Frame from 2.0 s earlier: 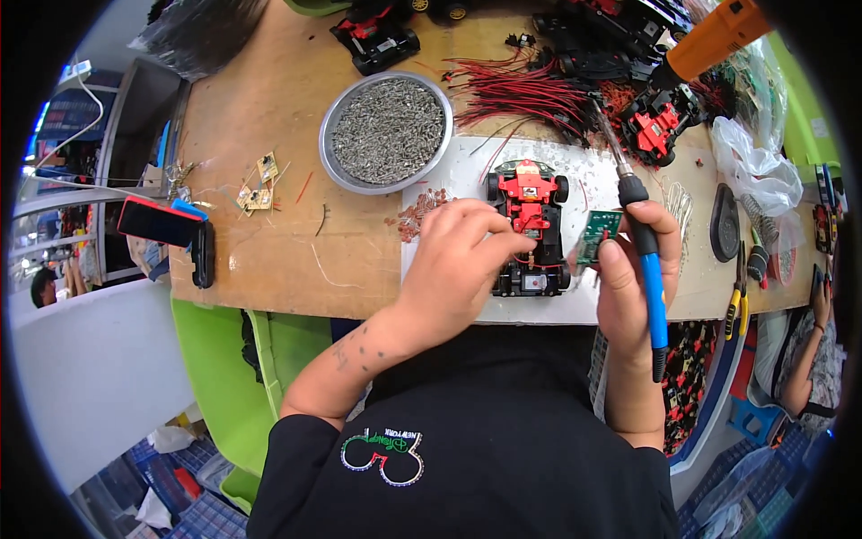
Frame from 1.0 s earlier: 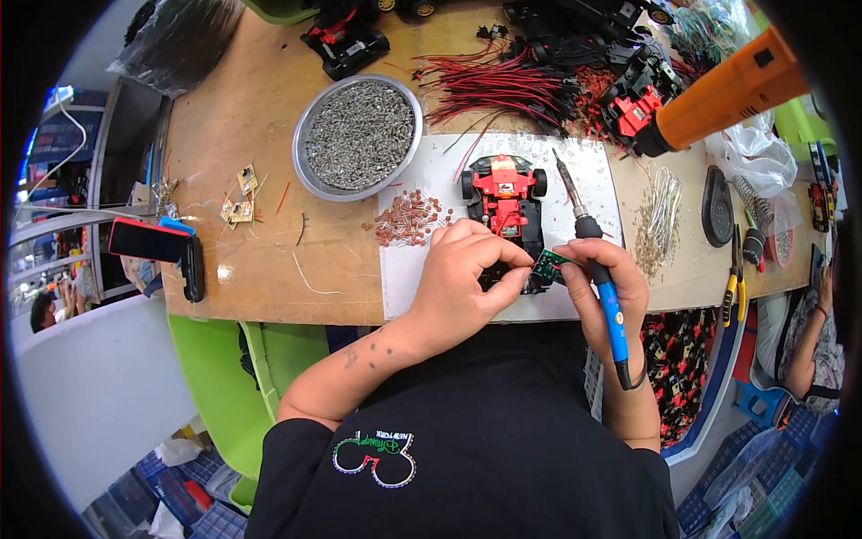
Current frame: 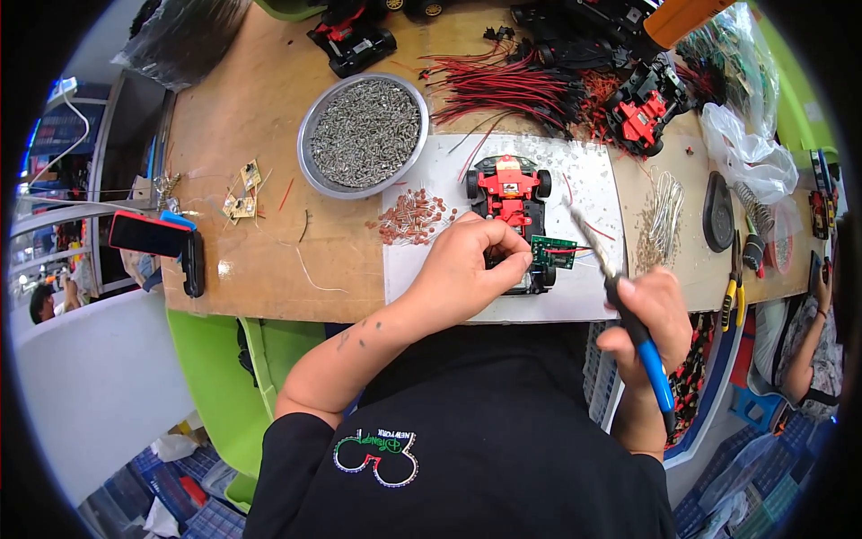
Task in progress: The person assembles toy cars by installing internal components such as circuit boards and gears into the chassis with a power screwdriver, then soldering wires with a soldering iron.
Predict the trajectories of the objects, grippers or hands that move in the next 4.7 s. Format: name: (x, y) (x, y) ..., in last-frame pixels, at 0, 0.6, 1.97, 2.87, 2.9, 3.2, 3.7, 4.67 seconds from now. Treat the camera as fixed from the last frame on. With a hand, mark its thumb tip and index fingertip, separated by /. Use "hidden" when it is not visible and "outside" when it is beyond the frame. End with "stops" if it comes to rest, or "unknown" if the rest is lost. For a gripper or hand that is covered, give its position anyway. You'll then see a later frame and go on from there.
blue and black soldering iron: (628, 313) (605, 335) (602, 252) (600, 328) (600, 328) (596, 327) (605, 230) (577, 261)
small green and cream circuit board with wires: (552, 252) (552, 247) (547, 248) (553, 236) (553, 236) (552, 233) (549, 236) (514, 265)
left hand: (525, 264)/(518, 258) (526, 259)/(518, 257) (521, 251)/(522, 238) (523, 240)/(520, 241) (524, 240)/(521, 241) (522, 239)/(519, 241) (520, 240)/(519, 235) (514, 235)/(507, 228)
right hand: (585, 339)/(614, 286) (591, 338)/(606, 314) (564, 245)/(574, 216) (585, 327)/(601, 304) (586, 327)/(601, 304) (578, 325)/(594, 302) (561, 249)/(595, 184) (522, 289)/(553, 229)

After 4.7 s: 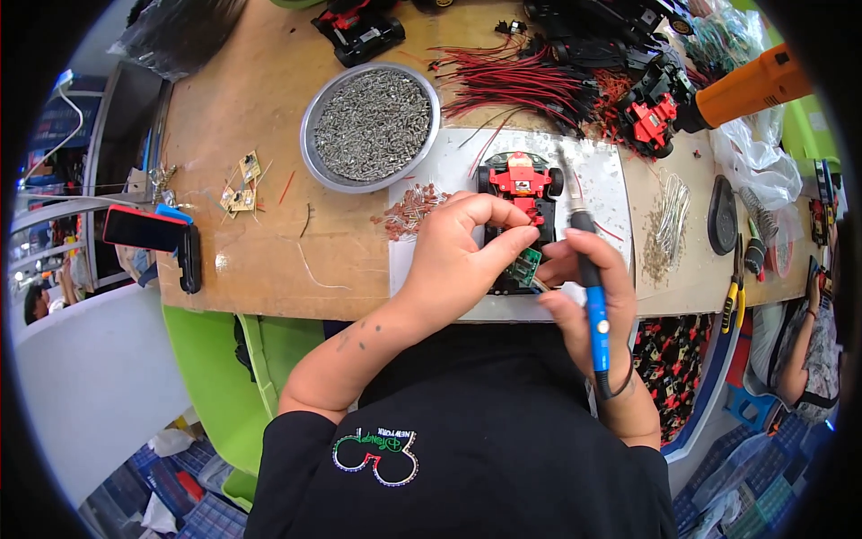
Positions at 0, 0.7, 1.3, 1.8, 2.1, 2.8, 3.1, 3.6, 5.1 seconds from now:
blue and black soldering iron: (589, 263) (577, 237) (597, 284) (593, 310) (605, 313) (606, 309) (605, 307) (590, 306) (578, 272)
small green and cream circuit board with wires: (524, 265) (521, 289) (518, 282) (521, 281) (521, 281) (520, 281) (519, 282) (518, 279) (519, 259)
left hand: (524, 234)/(517, 226) (525, 257)/(526, 251) (517, 254)/(508, 245) (519, 251)/(509, 244) (517, 250)/(507, 243) (517, 250)/(507, 243) (515, 252)/(506, 244) (497, 249)/(486, 249) (517, 230)/(516, 217)
right hand: (532, 290)/(564, 230) (549, 239)/(553, 206) (576, 288)/(589, 252) (577, 312)/(590, 287) (587, 312)/(596, 290) (589, 310)/(600, 286) (589, 308)/(600, 285) (575, 306)/(584, 283) (527, 293)/(544, 250)

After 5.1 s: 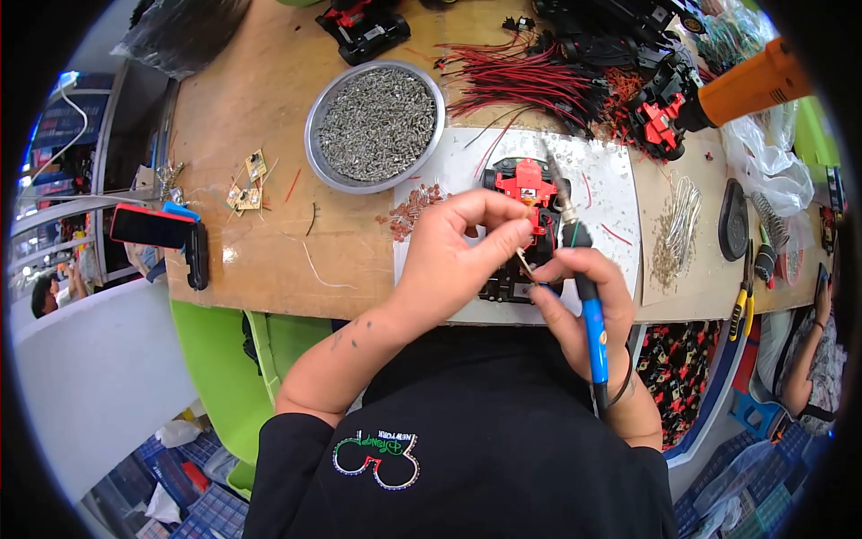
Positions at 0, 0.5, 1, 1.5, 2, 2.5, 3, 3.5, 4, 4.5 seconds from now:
blue and black soldering iron: (583, 276) (623, 269) (611, 270) (610, 267) (618, 265) (619, 266) (614, 266) (602, 265) (618, 270) (643, 310)
small green and cream circuit board with wires: (524, 261) (511, 261) (513, 264) (515, 266) (515, 267) (504, 258) stops
left hand: (523, 232)/(523, 219) (519, 206)/(507, 214) (517, 209)/(503, 217) (516, 208)/(503, 215) (516, 210)/(504, 216) (512, 208)/(508, 201) (506, 205)/(502, 202) (504, 205)/(495, 202) (504, 205)/(496, 206) (509, 221)/(503, 214)
right hand: (531, 296)/(549, 253) (600, 269)/(616, 240) (592, 265)/(605, 246) (592, 268)/(603, 244) (599, 266)/(608, 242) (600, 265)/(611, 240) (594, 263)/(605, 240) (581, 261)/(592, 237) (597, 268)/(608, 246) (623, 309)/(637, 286)

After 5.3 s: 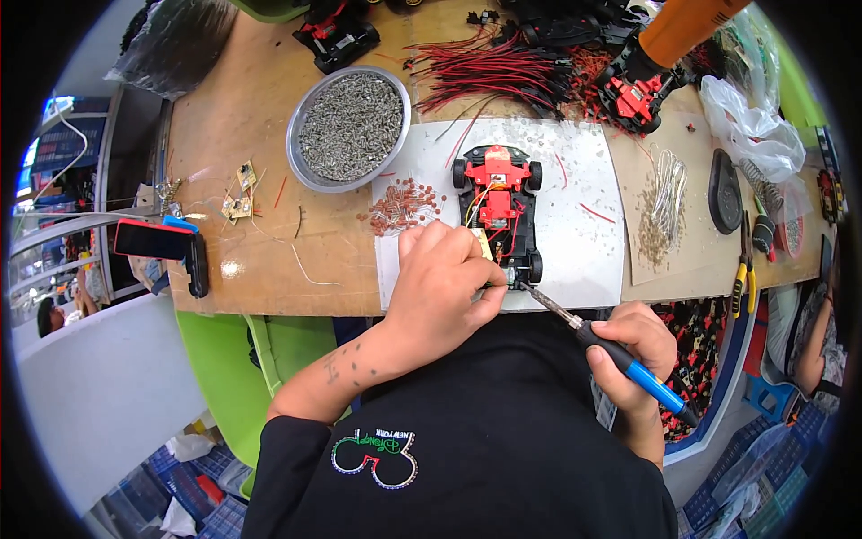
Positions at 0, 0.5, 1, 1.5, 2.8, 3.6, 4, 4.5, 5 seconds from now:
blue and black soldering iron: (607, 348) (593, 345) (605, 340) (614, 336) (616, 308) (569, 237) (562, 231) (559, 245) (565, 240)
small green and cream circuit board with wires: (480, 244) (480, 244) (480, 244) (477, 248) (476, 238) (463, 204) stops
red and black toy car chassis: (498, 216) (498, 216) (498, 216) (498, 216) (498, 216) (494, 190) (491, 183) stops
left hand: (492, 288)/(495, 283) (492, 287)/(493, 284) (492, 287)/(493, 282) (457, 277)/(464, 260) (494, 278)/(497, 275) (412, 236)/(409, 229) (430, 229)/(434, 221) (510, 254)/(501, 241) (493, 252)/(497, 246)
right hand: (588, 350)/(597, 326) (577, 350)/(585, 325) (586, 343)/(595, 320) (594, 340)/(605, 314) (585, 324)/(607, 283) (533, 254)/(542, 217) (528, 245)/(537, 208) (511, 261)/(529, 231) (520, 250)/(533, 224)

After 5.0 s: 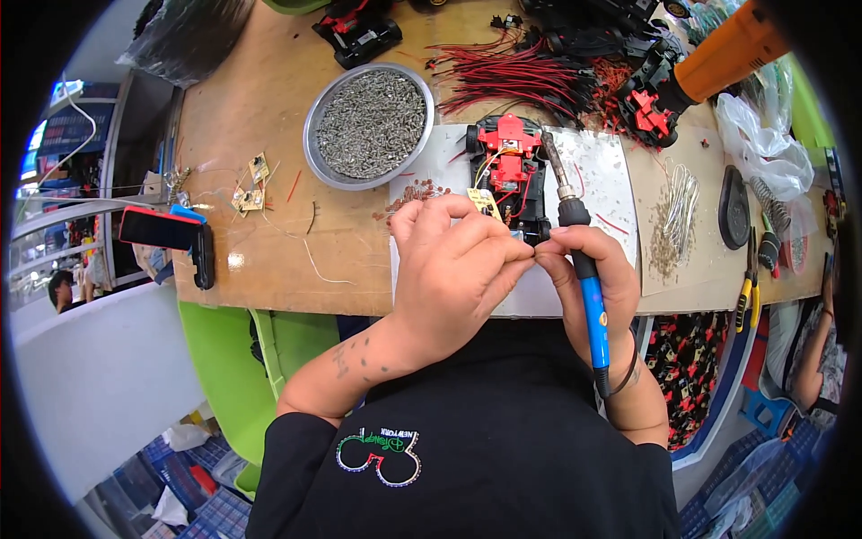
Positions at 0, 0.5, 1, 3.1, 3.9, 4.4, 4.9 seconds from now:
blue and black soldering iron: (582, 249) (592, 286) (597, 320) (570, 241) (600, 237) (618, 265) (606, 306)
thin silver solder wire: (314, 267) (314, 267) (314, 267) (314, 267) (314, 267) (335, 282) (324, 237)
left hand: (510, 257)/(515, 252) (500, 254)/(502, 247) (500, 252)/(499, 248) (495, 256)/(499, 249) (491, 268)/(496, 259) (334, 288)/(326, 280) (489, 265)/(485, 260)
right hand: (537, 257)/(552, 232) (559, 294)/(578, 254) (575, 321)/(590, 298) (539, 250)/(546, 216) (569, 247)/(580, 213) (588, 288)/(614, 232) (584, 305)/(604, 289)

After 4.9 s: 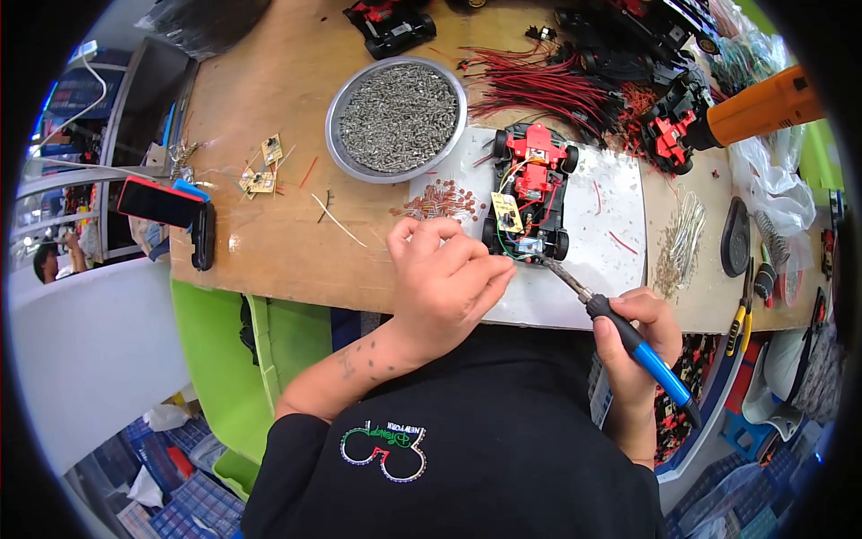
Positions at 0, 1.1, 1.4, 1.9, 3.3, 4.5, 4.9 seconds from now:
blue and black soldering iron: (614, 322) (603, 310) (608, 306) (607, 305) (613, 321) (614, 324) (623, 327)
thin silver solder wire: (345, 228) (352, 221) (357, 240) (376, 237) (368, 238) (364, 232) (366, 231)
left hand: (504, 272)/(502, 267) (508, 265)/(503, 259) (511, 276)/(517, 266) (512, 275)/(520, 260) (521, 269)/(521, 265) (521, 269)/(522, 265) (521, 279)/(517, 277)
right hand: (593, 319)/(614, 306) (582, 310)/(599, 295) (586, 303)/(600, 288) (587, 304)/(599, 287) (593, 316)/(610, 305) (594, 320)/(610, 308) (609, 323)/(625, 311)

